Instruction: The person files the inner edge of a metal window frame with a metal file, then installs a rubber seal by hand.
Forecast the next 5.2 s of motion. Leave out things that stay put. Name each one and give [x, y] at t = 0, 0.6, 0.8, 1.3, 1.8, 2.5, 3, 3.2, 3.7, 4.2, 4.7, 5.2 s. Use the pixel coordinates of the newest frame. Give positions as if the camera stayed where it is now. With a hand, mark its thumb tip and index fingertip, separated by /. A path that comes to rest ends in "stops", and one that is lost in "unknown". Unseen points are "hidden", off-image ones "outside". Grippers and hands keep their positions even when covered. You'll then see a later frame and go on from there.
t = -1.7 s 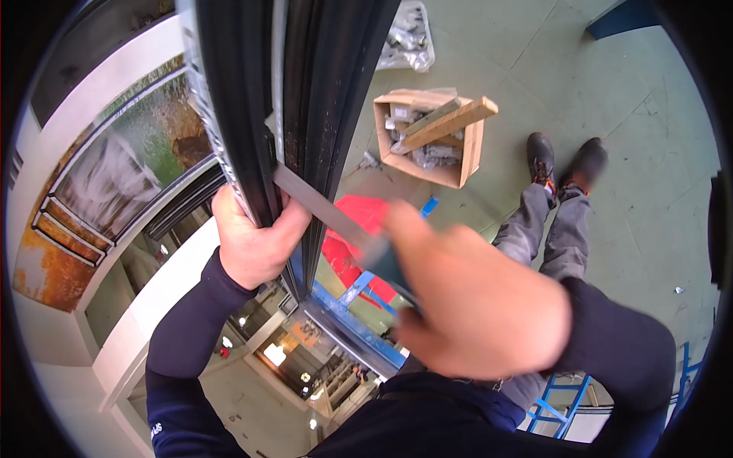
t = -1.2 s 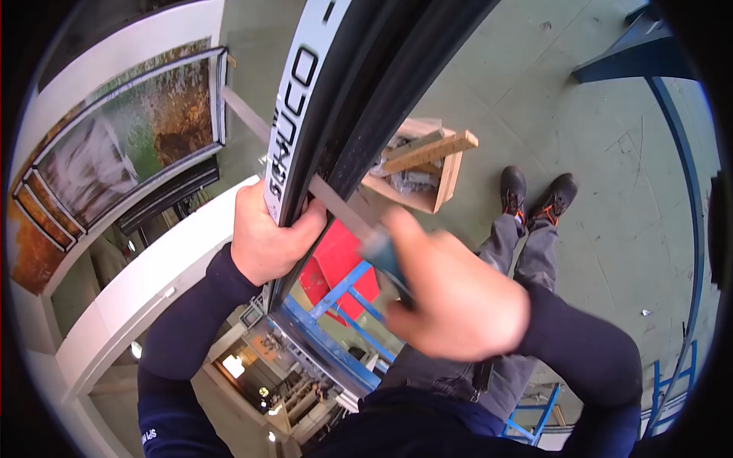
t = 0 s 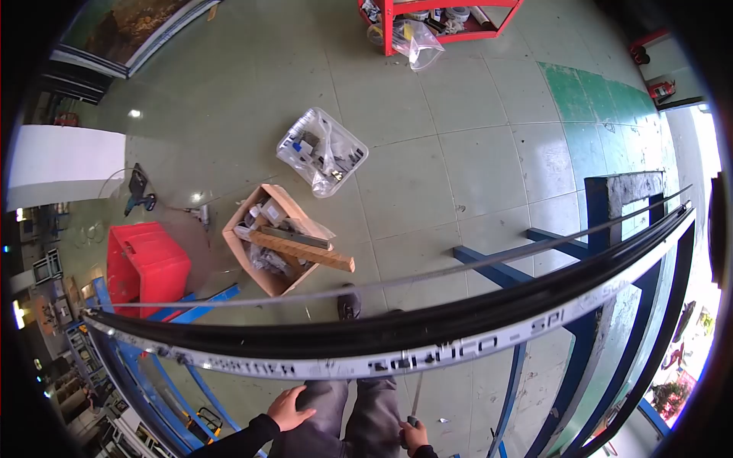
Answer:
flat metal file with teal handle: [416, 406] [406, 405] [403, 391] [437, 388] [462, 340] [469, 341] [464, 341] [463, 340] [466, 335] [433, 329] [398, 322] [312, 282]
left hand: [319, 409]/[309, 389] [337, 440]/[347, 424] [366, 333]/[385, 308] [378, 336]/[364, 334] [355, 308]/[353, 308] [408, 299]/[403, 296] [417, 315]/[407, 306] [416, 320]/[407, 305] [395, 349]/[394, 341] [335, 422]/[337, 428] [344, 418]/[345, 420] [356, 421]/[364, 417]
right hand: [400, 422]/[404, 423] [391, 413]/[400, 414] [390, 414]/[399, 414] [420, 402]/[422, 405] [459, 377]/[462, 372] [463, 361]/[465, 363] [459, 356]/[462, 363] [458, 357]/[463, 364] [460, 359]/[461, 358] [455, 359]/[457, 350] [384, 359]/[392, 345] [301, 311]/[293, 289]

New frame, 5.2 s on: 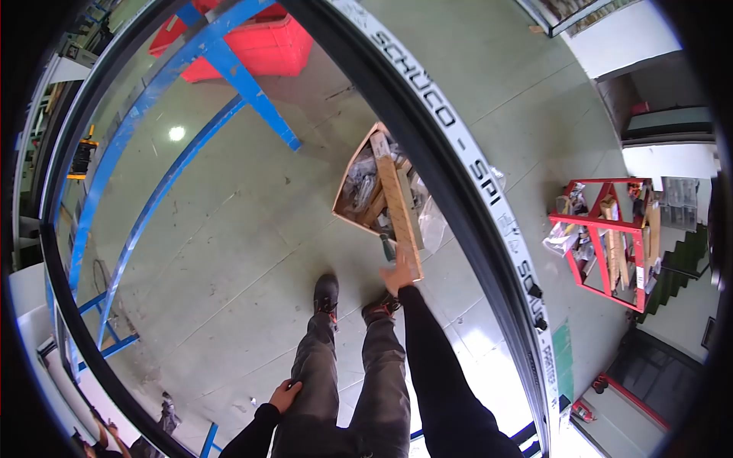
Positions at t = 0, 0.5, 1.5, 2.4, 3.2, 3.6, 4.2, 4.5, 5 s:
small black fitting piece: hidden hidden [503, 403] [534, 399] [537, 405] stops
left hand: [301, 383]/[293, 379] [394, 346]/[392, 316] [498, 408]/[504, 396] [530, 406]/[537, 392] [532, 407]/[537, 400] [531, 407]/[536, 400] [533, 411]/[534, 402] [534, 414]/[534, 403] [534, 408]/[531, 399]
right hand: [382, 272]/[398, 253] [379, 408]/[391, 405] [573, 382]/[578, 374] [570, 399]/[578, 392] [531, 407]/[537, 410] [532, 407]/[536, 410] [533, 405]/[538, 409] [536, 405]/[539, 411] [536, 413]/[550, 414]

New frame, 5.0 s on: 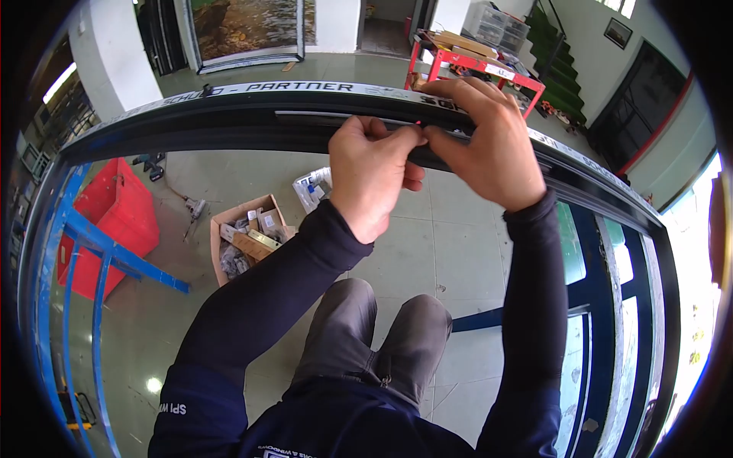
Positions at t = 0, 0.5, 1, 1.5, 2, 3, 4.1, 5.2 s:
left hand: [418, 130]/[392, 133] [420, 124]/[395, 129] [429, 151]/[420, 137] [432, 145]/[422, 139] [430, 136]/[429, 146] [424, 132]/[428, 147] [420, 129]/[428, 136] [424, 132]/[431, 145]
right hand: [438, 130]/[435, 95] [435, 127]/[418, 92] [437, 135]/[420, 96] [421, 135]/[420, 98] [430, 126]/[412, 98] [439, 124]/[422, 92] [435, 128]/[417, 93] [439, 133]/[436, 96]

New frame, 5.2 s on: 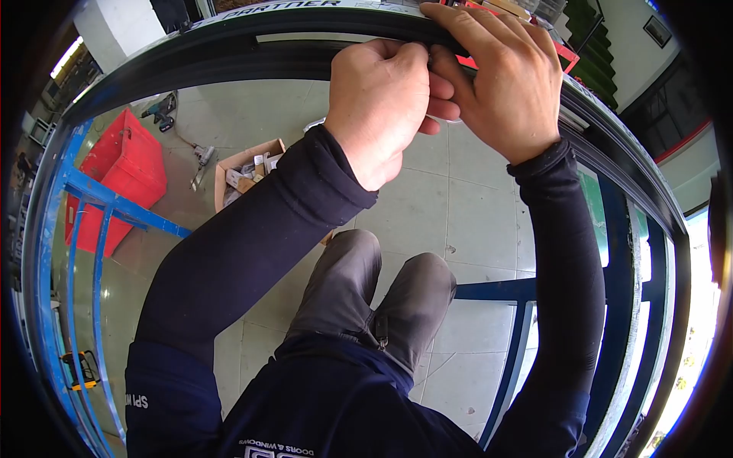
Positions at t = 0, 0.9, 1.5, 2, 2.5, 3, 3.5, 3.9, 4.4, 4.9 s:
left hand: [429, 48]/[439, 67] [434, 52]/[434, 65] [369, 38]/[412, 53] [369, 38]/[405, 52] [389, 35]/[418, 57] [365, 22]/[400, 55] [367, 7]/[419, 58] [357, 6]/[410, 55] [411, 51]/outside [403, 41]/[444, 13]
right hand: [449, 51]/[445, 7] [456, 64]/[462, 20] [457, 85]/[463, 49] [453, 95]/[464, 52] [444, 90]/[460, 38] [420, 154]/[471, 113] [459, 71]/[461, 65] [441, 59]/[435, 58] [437, 55]/[438, 39] [445, 54]/[440, 31]

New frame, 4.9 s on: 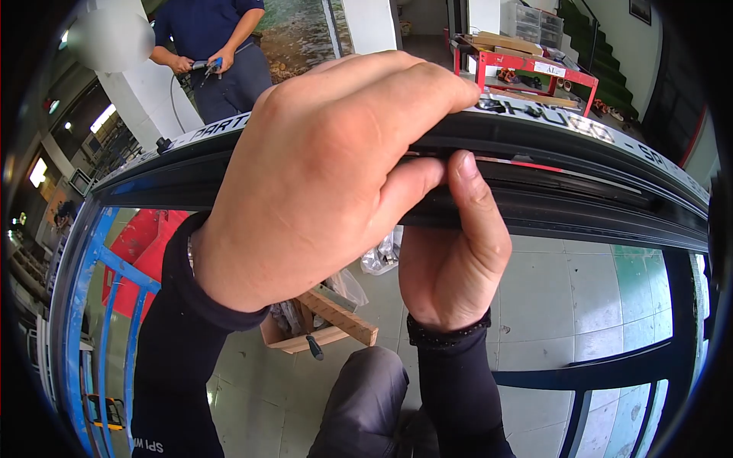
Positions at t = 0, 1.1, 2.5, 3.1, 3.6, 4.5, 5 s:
left hand: [408, 154]/[461, 93] [413, 141]/[455, 85] [438, 185]/[452, 102] [431, 186]/[437, 124] [441, 173]/[438, 135] [431, 154]/[441, 122] [441, 171]/[449, 123]
right hand: [475, 162]/[462, 116] [485, 176]/[454, 131] [511, 131]/[508, 104] [513, 115]/[504, 95] [482, 137]/[466, 118] [476, 129]/[463, 96] [416, 167]/[427, 142]

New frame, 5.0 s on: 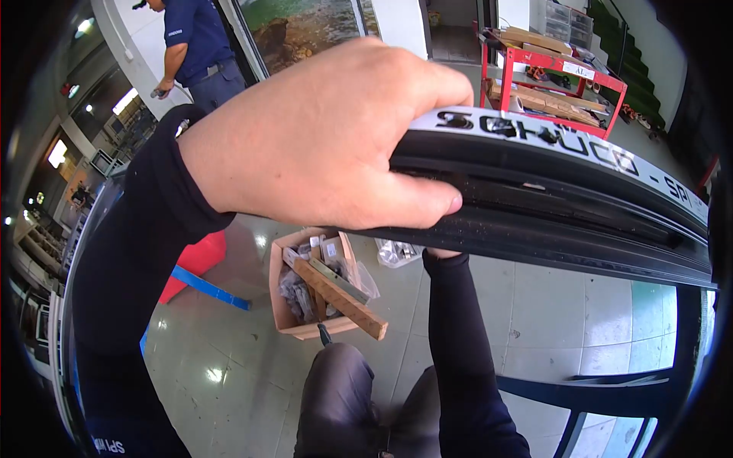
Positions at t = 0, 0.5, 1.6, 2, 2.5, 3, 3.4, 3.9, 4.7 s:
flat metal file with teal handle: [323, 331] [323, 331] [381, 361] [527, 368] [476, 373] [403, 394] [382, 450] [436, 393] [430, 345]
left hand: [441, 195]/[454, 142] [528, 224]/[499, 164] [580, 114]/[440, 191] [537, 114]/[449, 167] [524, 135]/[438, 147] [525, 184]/[458, 160] [507, 164]/[435, 170] [494, 183]/[440, 173] [457, 211]/[474, 164]
right hand: [426, 176]/[440, 149] [376, 320]/[388, 313] [413, 441]/[411, 400] outside outside outside unknown

